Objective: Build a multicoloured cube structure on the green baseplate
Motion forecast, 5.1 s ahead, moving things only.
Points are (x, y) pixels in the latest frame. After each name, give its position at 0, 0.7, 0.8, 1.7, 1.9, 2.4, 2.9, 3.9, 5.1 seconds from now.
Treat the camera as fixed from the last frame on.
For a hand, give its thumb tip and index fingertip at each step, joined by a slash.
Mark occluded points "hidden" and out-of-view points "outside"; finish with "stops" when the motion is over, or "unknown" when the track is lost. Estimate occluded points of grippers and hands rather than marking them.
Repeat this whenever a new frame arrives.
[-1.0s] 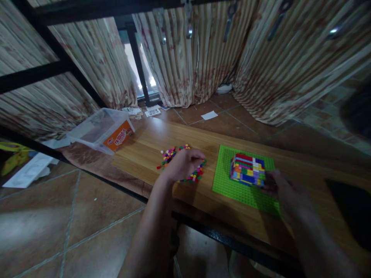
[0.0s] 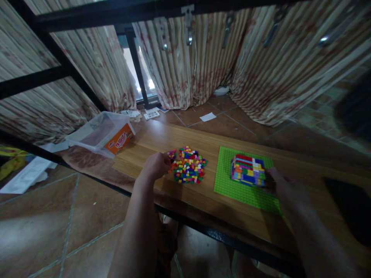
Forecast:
small orange brick: hidden hidden hidden (229, 170) (240, 178) (245, 181) (276, 176) (259, 179) (261, 180)
left hand: (168, 168)/(170, 167) (180, 164)/(184, 161) (179, 164)/(183, 161) (234, 174)/(231, 170) (247, 181)/(242, 183) (242, 183)/(237, 182) (236, 176)/(234, 177) (236, 177)/(234, 179) (173, 156)/(175, 154)
right hand: (267, 170)/(263, 173) (263, 172)/(262, 175) (263, 172)/(261, 174) (265, 173)/(260, 168) (242, 185)/(237, 176) (249, 184)/(242, 181) (280, 178)/(276, 177) (264, 180)/(258, 180) (274, 174)/(274, 173)

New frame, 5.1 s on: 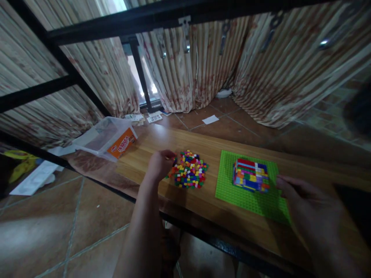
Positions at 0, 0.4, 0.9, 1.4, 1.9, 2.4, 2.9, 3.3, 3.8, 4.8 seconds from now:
small orange brick: hidden hidden hidden hidden (241, 175) (229, 177) (217, 173) (208, 170) (197, 166) hidden
small yellow brick: hidden hidden hidden hidden (246, 178) (234, 179) (211, 177) (203, 175) hidden hidden
left hand: (174, 161)/(176, 159) (184, 164)/(186, 165) (185, 164)/(189, 162) (190, 164)/(192, 162) (241, 180)/(242, 176) (235, 177)/(232, 179) (193, 155)/(189, 157) (181, 152)/(179, 153) (202, 157)/(202, 161) (260, 201)/(261, 185)
right hand: (278, 180)/(278, 178) (273, 179)/(274, 178) (273, 178)/(273, 178) (273, 177)/(273, 176) (240, 181)/(241, 173) (233, 181)/(228, 175) (211, 178)/(206, 175) (206, 177)/(201, 171) (201, 185)/(194, 185) (275, 189)/(274, 188)

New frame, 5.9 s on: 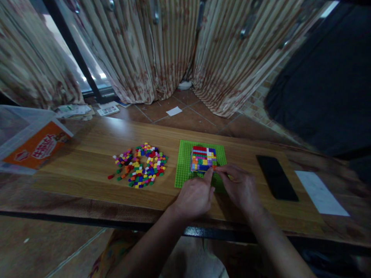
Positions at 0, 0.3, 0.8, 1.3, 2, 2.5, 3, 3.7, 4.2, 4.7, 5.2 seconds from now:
small yellow brick: hidden hidden hidden hidden hidden hidden hidden hidden hidden (160, 159) (146, 157)
small green brick: hidden hidden hidden hidden hidden hidden hidden hidden hidden (165, 160) (155, 161)
left hand: (212, 188)/(211, 170) (212, 188)/(210, 170) (212, 187)/(209, 169) (213, 189)/(211, 169) (188, 171)/(192, 165) (127, 173)/(133, 173) (131, 170)/(137, 165) (130, 169)/(138, 160) (139, 162)/(140, 158) (166, 166)/(164, 162) (149, 160)/(148, 159)
right hand: (218, 172)/(214, 173) (218, 171)/(213, 172) (227, 161)/(225, 162) (214, 163)/(214, 164) (213, 166)/(215, 165) (212, 165)/(213, 164) (212, 165)/(213, 164) (213, 167)/(215, 165) (226, 160)/(226, 158) (164, 165)/(164, 162) (156, 163)/(154, 163)

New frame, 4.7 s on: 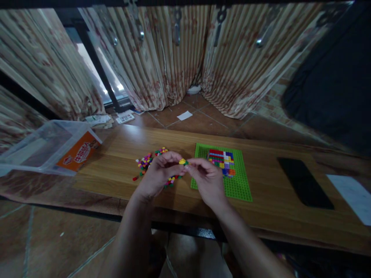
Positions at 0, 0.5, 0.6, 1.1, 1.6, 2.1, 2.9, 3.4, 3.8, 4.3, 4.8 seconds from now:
small yellow brick: (182, 161) (168, 160) (161, 161) hidden hidden hidden hidden hidden hidden hidden hidden
small green brick: (186, 163) (175, 164) (173, 163) (165, 165) hidden hidden hidden hidden hidden hidden hidden
left hand: (189, 168)/(185, 164) (172, 162)/(169, 162) (168, 160)/(165, 161) (166, 164)/(164, 163) (165, 163)/(162, 163) (156, 170)/(158, 170) (155, 169)/(159, 169) (152, 168)/(157, 164) (153, 169)/(158, 165) (147, 166)/(154, 162) (149, 167)/(154, 165)
right hand: (186, 167)/(185, 165) (177, 166)/(175, 165) (176, 165)/(173, 165) (167, 164)/(165, 162) (176, 166)/(175, 169) (179, 167)/(174, 166) (184, 162)/(179, 157) (177, 161)/(175, 160) (178, 164)/(175, 163) (170, 159)/(165, 158) (160, 160)/(155, 161)

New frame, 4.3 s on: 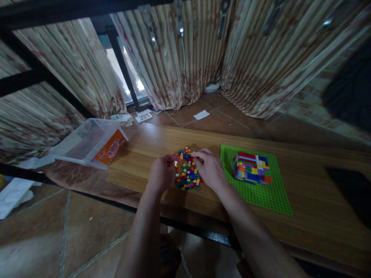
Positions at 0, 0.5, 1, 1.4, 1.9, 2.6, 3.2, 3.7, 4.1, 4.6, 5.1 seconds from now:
small yellow brick: hidden hidden hidden (185, 156) (255, 178) (261, 176) stops
left hand: (172, 164)/(177, 160) (174, 164)/(178, 163) (177, 167)/(182, 166) (176, 165)/(181, 163) (235, 178)/(239, 175) (267, 200)/(260, 173) (266, 202)/(261, 175) (265, 204)/(262, 176) (268, 206)/(262, 177) (262, 193)/(262, 177) (176, 164)/(178, 161)
right hand: (195, 158)/(189, 157) (183, 158)/(178, 159) (184, 159)/(181, 159) (186, 158)/(182, 157) (260, 183)/(256, 177) (265, 180)/(261, 172) (267, 171)/(265, 166) (264, 172)/(262, 166) (263, 172)/(263, 167) (276, 168)/(270, 170) (271, 171)/(270, 172)

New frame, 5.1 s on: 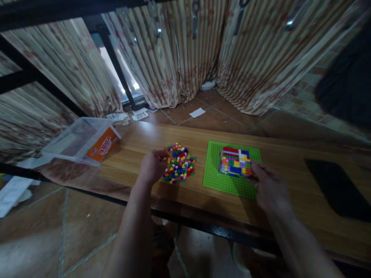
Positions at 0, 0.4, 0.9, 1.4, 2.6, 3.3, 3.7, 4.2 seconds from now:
small yellow brick: hidden hidden (200, 160) (235, 172) hidden (240, 167) hidden hidden
left hand: (165, 160)/(168, 157) (167, 164)/(170, 159) (203, 163)/(203, 160) (236, 174)/(236, 176) (243, 165)/(239, 168) (240, 170)/(239, 169) (239, 169)/(239, 173) (239, 171)/(237, 172)

